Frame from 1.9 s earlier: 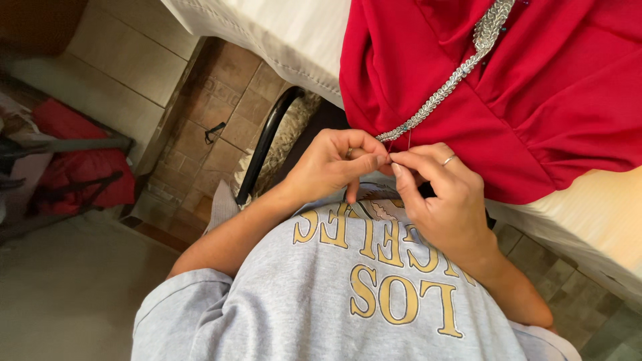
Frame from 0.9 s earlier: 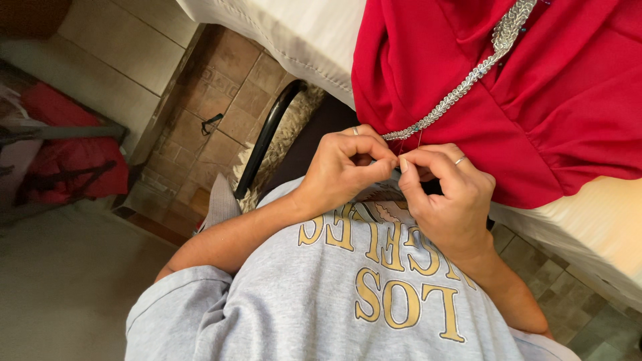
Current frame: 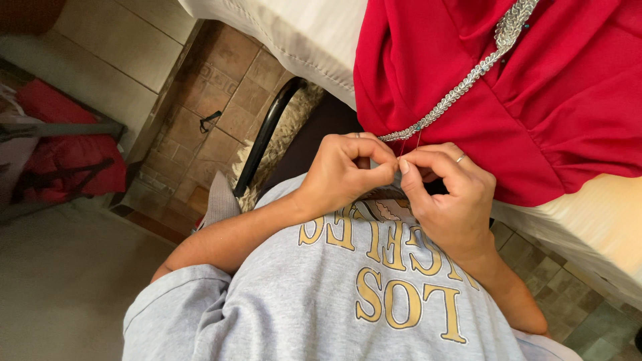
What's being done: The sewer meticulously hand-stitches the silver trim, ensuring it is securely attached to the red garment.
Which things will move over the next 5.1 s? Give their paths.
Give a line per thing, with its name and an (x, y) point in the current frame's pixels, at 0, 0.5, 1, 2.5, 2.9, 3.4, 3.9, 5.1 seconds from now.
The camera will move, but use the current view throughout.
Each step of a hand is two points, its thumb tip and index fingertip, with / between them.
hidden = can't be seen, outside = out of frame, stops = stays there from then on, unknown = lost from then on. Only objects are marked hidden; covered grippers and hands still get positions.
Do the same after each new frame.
sewing needle with red thread: (418, 139) (419, 139) (422, 141) (407, 154) stops
left hand: (398, 170)/(398, 169) (394, 167)/(399, 166) (381, 149)/(385, 145) (393, 160)/(390, 167) (395, 169)/(400, 163) stops
right hand: (406, 156)/(404, 162) (409, 156)/(406, 163) (416, 163)/(413, 169) (425, 158)/(421, 156) (426, 160)/(417, 159) stops

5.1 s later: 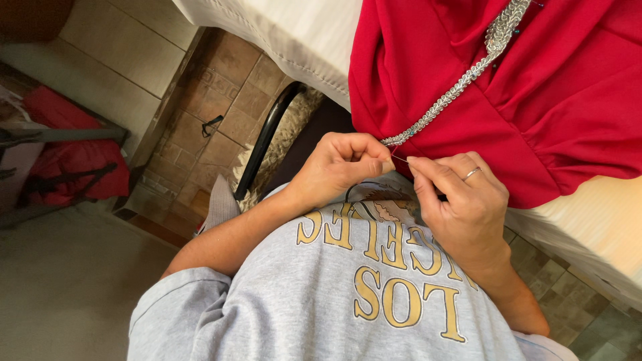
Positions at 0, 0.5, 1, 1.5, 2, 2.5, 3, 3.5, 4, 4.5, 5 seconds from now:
sewing needle with red thread: (399, 157) (401, 145) (410, 137) (398, 159) (394, 155) (393, 156) (398, 153) (388, 166) (388, 167) (405, 169) hidden
left hand: (395, 172)/(399, 164) (395, 175)/(400, 170) (397, 183)/(402, 182) (378, 166)/(392, 173) (378, 171)/(391, 173) (375, 170)/(389, 172) (370, 184)/(385, 180) (371, 193)/(380, 195) (361, 217)/(347, 220) (344, 222)/(340, 221) (338, 197)/(340, 196)
right hand: (419, 162)/(413, 162) (415, 148)/(412, 149) (423, 138)/(424, 141) (414, 150)/(411, 153) (408, 152)/(410, 155) (406, 155)/(408, 158) (410, 153)/(413, 156) (402, 162)/(405, 167) (405, 164)/(406, 170) (425, 164)/(422, 171) (566, 219)/(574, 212)

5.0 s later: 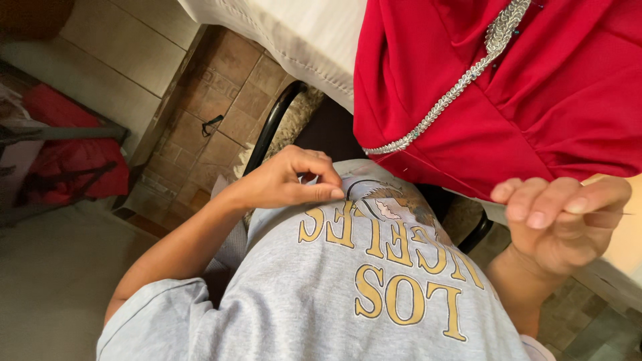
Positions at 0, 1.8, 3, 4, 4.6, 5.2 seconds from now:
red garment: (510, 96) (600, 63) (631, 71) stops
silver braided trim: (460, 86) (528, 58) (550, 58) stops
left hand: (340, 195)/(341, 194) outside (508, 72)/(509, 72) (441, 85)/(540, 17) (479, 91)/(531, 70) (478, 90)/(534, 64)
right hand: (567, 216)/(575, 209) outside (620, 100)/(632, 91) outside unknown

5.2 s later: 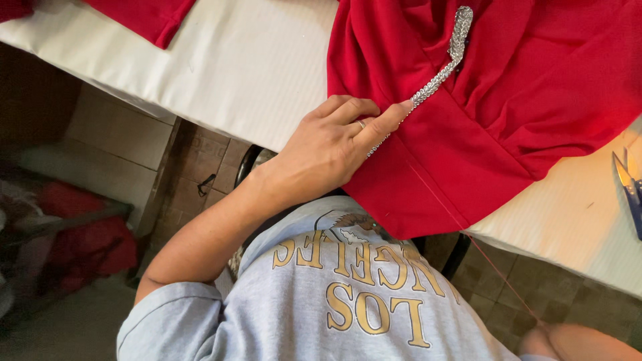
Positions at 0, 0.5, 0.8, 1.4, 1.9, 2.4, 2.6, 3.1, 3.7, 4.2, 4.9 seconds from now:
red garment: (466, 98) (466, 98) (466, 98) (463, 84) (465, 78) (432, 110) (428, 112) (423, 101) stops
silver braided trim: (426, 91) (426, 91) (426, 91) (412, 91) (406, 106) (396, 116) (394, 114) (392, 111) (394, 116) stops
sewing needle with red thread: hidden hidden hidden hidden hidden hidden (369, 170) (389, 155) (369, 164) stops
left hand: (375, 127)/(404, 102) (375, 129)/(392, 118) (354, 126)/(382, 99) (359, 147)/(370, 127) (357, 169)/(366, 153) (372, 188)/(331, 191) (359, 185)/(343, 191) (365, 173)/(313, 180) (364, 175)/(319, 185) (364, 174)/(327, 186) (363, 171)/(332, 187)

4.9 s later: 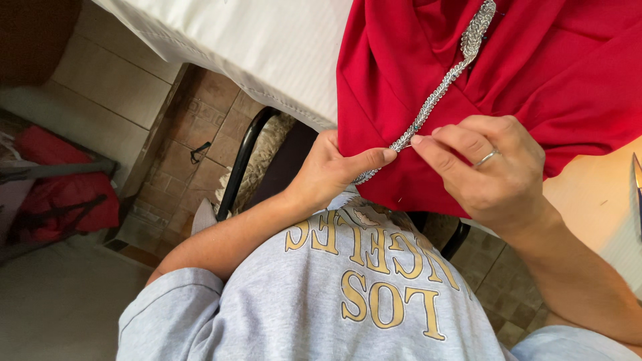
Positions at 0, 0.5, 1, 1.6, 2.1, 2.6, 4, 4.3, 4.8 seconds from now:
left hand: (393, 153)/(357, 167) (393, 153)/(351, 166) (393, 153)/(347, 164) (392, 152)/(349, 163) (393, 153)/(344, 162) (394, 156)/(371, 167) (395, 160)/(380, 164) (391, 162)/(368, 169) (388, 162)/(373, 168)
right hand: (428, 131)/(417, 135) (431, 131)/(418, 137) (435, 125)/(417, 133) (448, 120)/(417, 133) (430, 128)/(417, 134) (417, 147)/(407, 141) outside (428, 133)/(422, 138) (421, 136)/(418, 139)

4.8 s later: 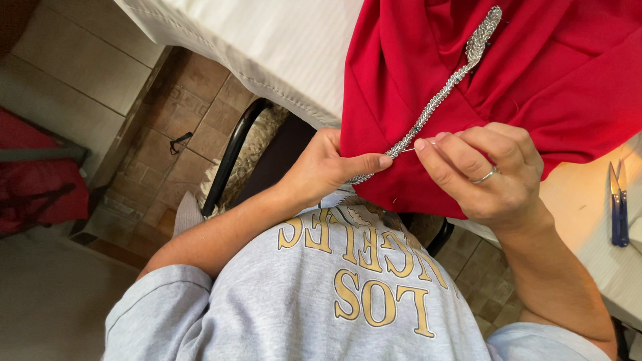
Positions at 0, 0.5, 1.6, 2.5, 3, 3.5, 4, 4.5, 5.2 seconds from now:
left hand: (389, 162)/(374, 168) (393, 157)/(349, 165) (392, 157)/(353, 168) (385, 161)/(378, 162) (399, 158)/(392, 153) (389, 159)/(386, 156) (385, 165)/(381, 162) (385, 165)/(379, 165) (384, 163)/(387, 158)
right hand: (424, 138)/(422, 140) (422, 137)/(418, 141) (426, 133)/(414, 137) (394, 165)/(391, 161) unknown

